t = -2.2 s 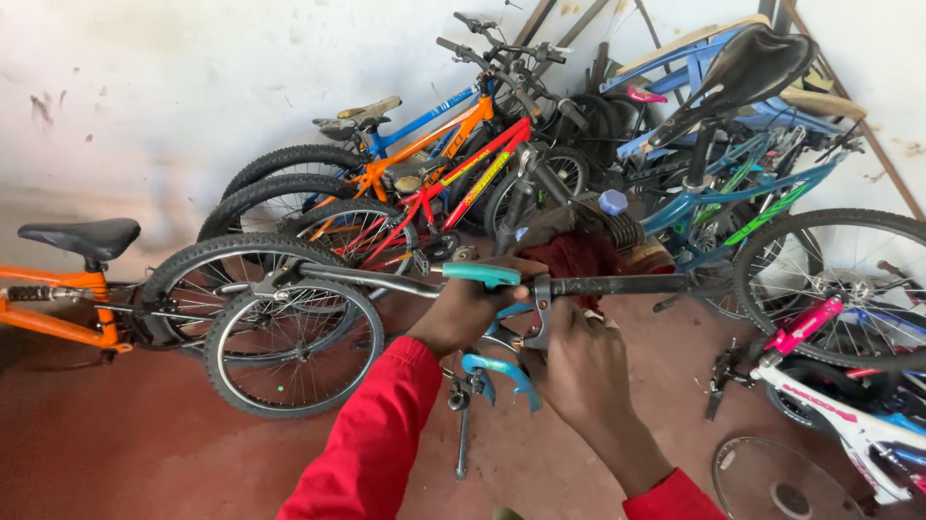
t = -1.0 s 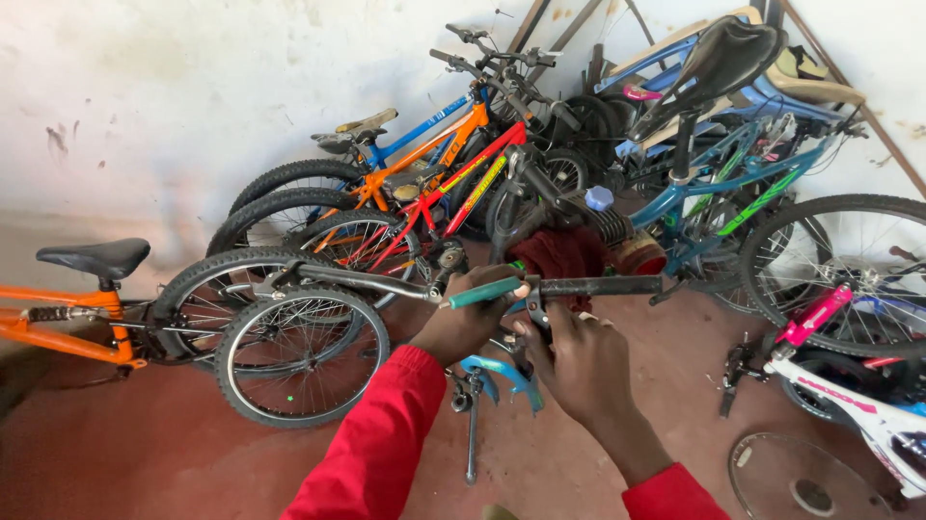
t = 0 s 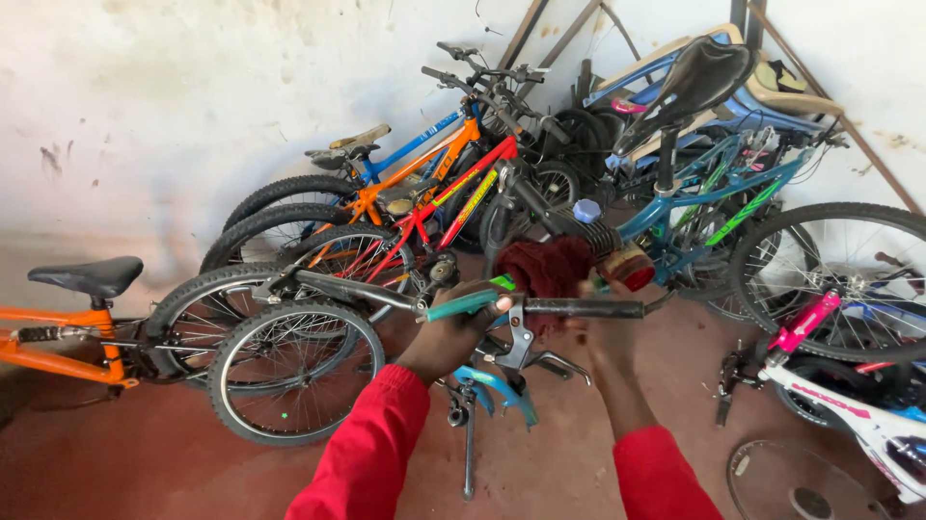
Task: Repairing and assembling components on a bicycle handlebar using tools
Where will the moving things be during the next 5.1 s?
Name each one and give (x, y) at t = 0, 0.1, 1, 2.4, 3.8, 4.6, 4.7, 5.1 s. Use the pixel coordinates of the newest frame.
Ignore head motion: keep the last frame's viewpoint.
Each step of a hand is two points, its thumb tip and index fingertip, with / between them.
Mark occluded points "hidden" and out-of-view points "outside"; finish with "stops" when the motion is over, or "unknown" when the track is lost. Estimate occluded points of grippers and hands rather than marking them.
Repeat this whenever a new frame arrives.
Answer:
teal T-handle hex key: (463, 303) (460, 302) (504, 245) (300, 398) (456, 278) (452, 272) (454, 270) (455, 266)
black bicycle handlebar: (449, 308) (446, 307) (446, 310) (444, 320) (482, 279) (478, 271) stops
brake lever: (518, 347) (518, 347) (518, 347) (518, 347) (531, 397) (522, 342) (523, 339) (530, 335)
maroon rag: (544, 270) (543, 269) (537, 290) stops
left hand: (515, 300)/(517, 296) (511, 299)/(515, 298) (510, 278)/(507, 276) (345, 397)/(362, 444) (494, 283)/(499, 298) (497, 274)/(500, 292) (496, 274)/(501, 292) (498, 261)/(502, 283)
right hand: (587, 295)/(591, 293) (548, 334)/(547, 312) (573, 353)/(584, 345) (486, 337)/(470, 345) (528, 347)/(529, 399) (523, 294)/(524, 362) (526, 294)/(529, 357) (528, 294)/(528, 321)

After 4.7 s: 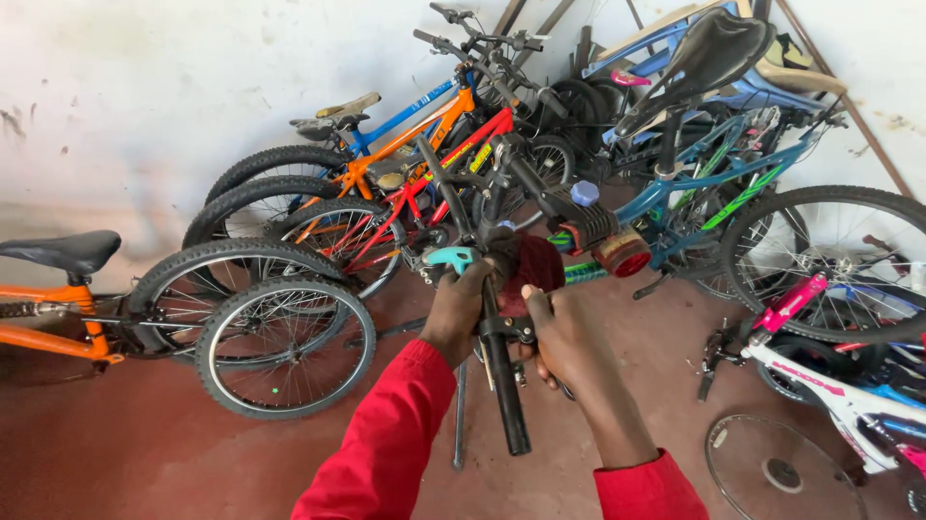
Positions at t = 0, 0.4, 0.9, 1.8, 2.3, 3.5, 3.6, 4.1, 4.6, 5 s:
teal T-handle hex key: (450, 257) (452, 253) (449, 256) (401, 265) (401, 343) hidden hidden hidden (407, 361) (389, 410)
black bicycle handlebar: (475, 256) (474, 257) (471, 254) (424, 294) (415, 282) stops
brake lever: (521, 331) (528, 325) (524, 329) (432, 387) stops
black twist shifter with cable: (444, 399) (444, 399) (444, 399) (444, 399) (444, 399) hidden hidden hidden outside outside
black twist shifter with cable: (407, 381) (407, 381) (407, 381) (407, 381) hidden hidden hidden hidden hidden outside
left hand: (494, 261)/(498, 280) (497, 250)/(500, 272) (495, 263)/(493, 281) (387, 301)/(385, 295) (411, 352)/(421, 355) (450, 311)/(455, 308) (448, 311)/(453, 308) (421, 323)/(425, 323) (395, 379)/(393, 378) (380, 435)/(388, 441)
right hand: (525, 285)/(527, 349) (527, 284)/(525, 311) (528, 275)/(520, 314) (602, 291)/(593, 302) (533, 352)/(520, 363) (529, 345)/(529, 352) (527, 340)/(527, 348) (524, 349)/(525, 360) (549, 446)/(546, 464) outside/(571, 430)

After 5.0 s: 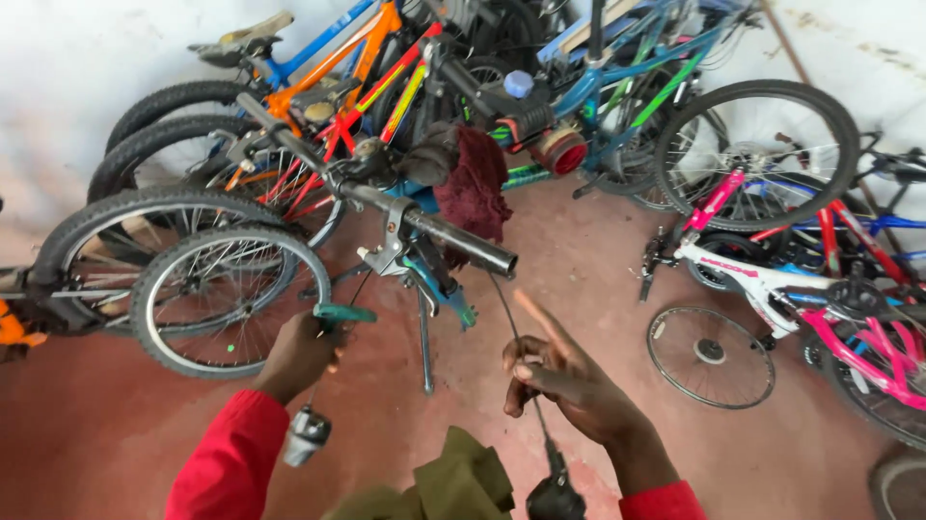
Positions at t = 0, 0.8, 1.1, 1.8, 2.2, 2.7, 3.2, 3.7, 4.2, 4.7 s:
teal T-handle hex key: (343, 313) (317, 310) (310, 253) (456, 225) (419, 214) (364, 179) (391, 181) (430, 169) (422, 165) (416, 168)
black bicycle handlebar: (344, 186) (344, 186) (344, 186) (344, 186) (350, 177) (348, 179) (358, 180) (373, 187) (368, 187) (363, 188)
black twist shifter with cable: (556, 498) (392, 161) (402, 149) (471, 216) (491, 262) (452, 243) (454, 243) (500, 162) (503, 157) (484, 158)
black twist shifter with cable: (305, 435) (289, 383) (304, 312) stops
left hand: (337, 337)/(347, 342) (307, 324)/(318, 323) (317, 260)/(326, 262) (508, 259)/(522, 221) (456, 222)/(466, 214) (393, 189)/(411, 197) (421, 194)/(433, 189) (446, 188)/(438, 190) (449, 177)/(449, 177) (449, 176)/(426, 194)
right hand: (521, 370)/(517, 288) (553, 211)/(494, 242) (536, 229)/(487, 257) (516, 297)/(517, 285) (507, 305)/(537, 264) (497, 284)/(536, 240) (520, 271)/(560, 217) (552, 214)/(576, 168) (542, 216)/(576, 163) (525, 227)/(563, 167)

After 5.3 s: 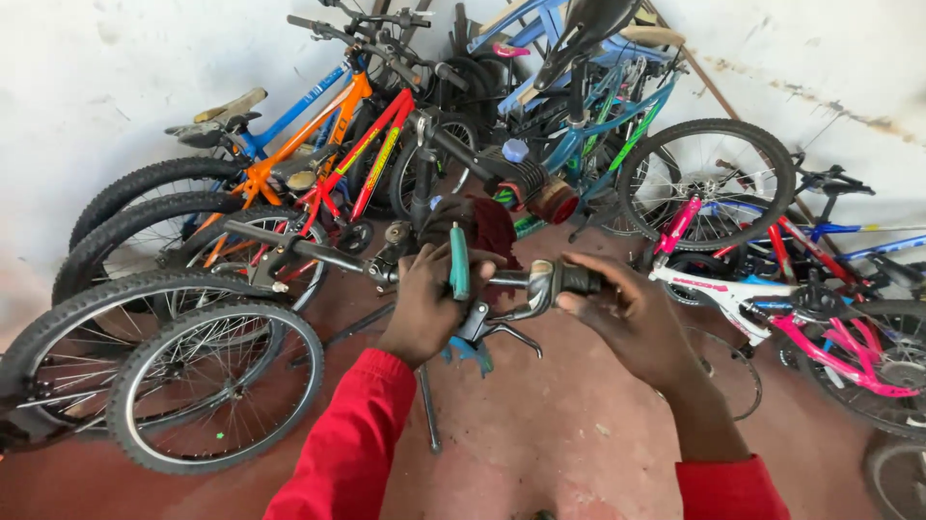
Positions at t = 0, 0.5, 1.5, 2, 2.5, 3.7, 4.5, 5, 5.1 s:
teal T-handle hex key: (459, 261) (458, 262) (439, 259) (443, 252) (310, 223) (185, 262) (270, 313) (308, 306) (310, 309)
black bicycle handlebar: (383, 270) (384, 269) (372, 267) (381, 276) (398, 270) (285, 222) (285, 222) (357, 212) (367, 214)
black twist shifter with cable: (561, 282) (542, 284) (484, 299) (503, 280) (522, 213) (440, 126) stops
black twist shifter with cable: (368, 396) (368, 396) (368, 396) (368, 396) (368, 396) (368, 396) (265, 469) (346, 465) (353, 468)
left hand: (495, 270)/(501, 269) (492, 262)/(495, 270) (461, 258)/(460, 284) (465, 249)/(472, 264) (348, 225)/(357, 228) (226, 276)/(191, 296) (291, 319)/(300, 370) (316, 303)/(354, 351) (311, 305)/(355, 339)
right hand: (564, 304)/(573, 257) (548, 301)/(554, 268) (477, 334)/(495, 278) (488, 297)/(508, 251) (509, 168)/(526, 184) (428, 369)/(410, 332) (276, 359)/(308, 330) (316, 411)/(372, 388) (310, 436)/(365, 415)

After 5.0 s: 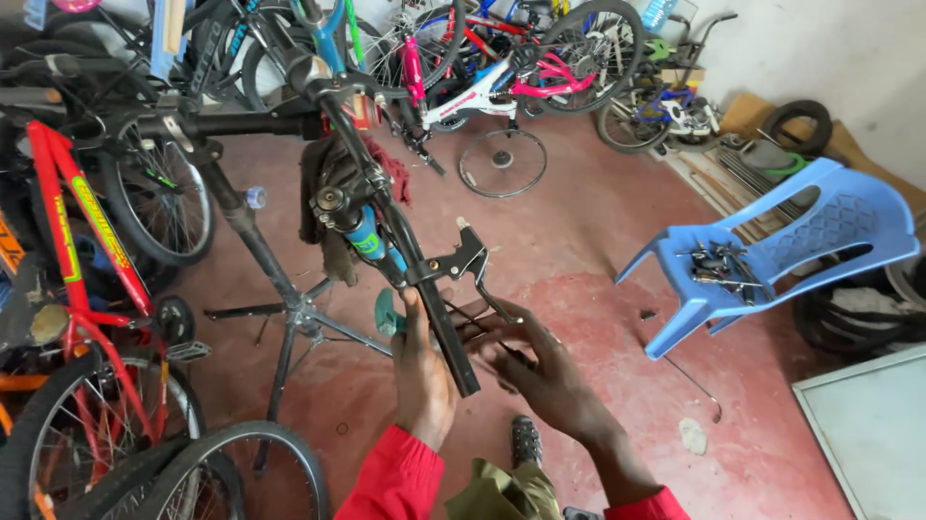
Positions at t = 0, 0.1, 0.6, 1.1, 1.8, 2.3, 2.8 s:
teal T-handle hex key: (386, 312) (390, 312) (391, 287) (342, 301) (407, 340) (426, 340) (428, 338)
black twist shifter with cable: (512, 368) (509, 370) (508, 470) (425, 458) (541, 387) (516, 391) (506, 389)
left hand: (405, 294)/(445, 303) (408, 295)/(432, 299) (410, 315)/(423, 324) (362, 300)/(368, 313) (451, 332)/(444, 374) (467, 329)/(438, 375) (477, 332)/(432, 371)
right hand: (487, 349)/(486, 307) (492, 372)/(496, 328) (489, 412)/(484, 438) (407, 419)/(399, 441) (555, 345)/(527, 347) (472, 412)/(496, 356) (466, 389)/(490, 359)

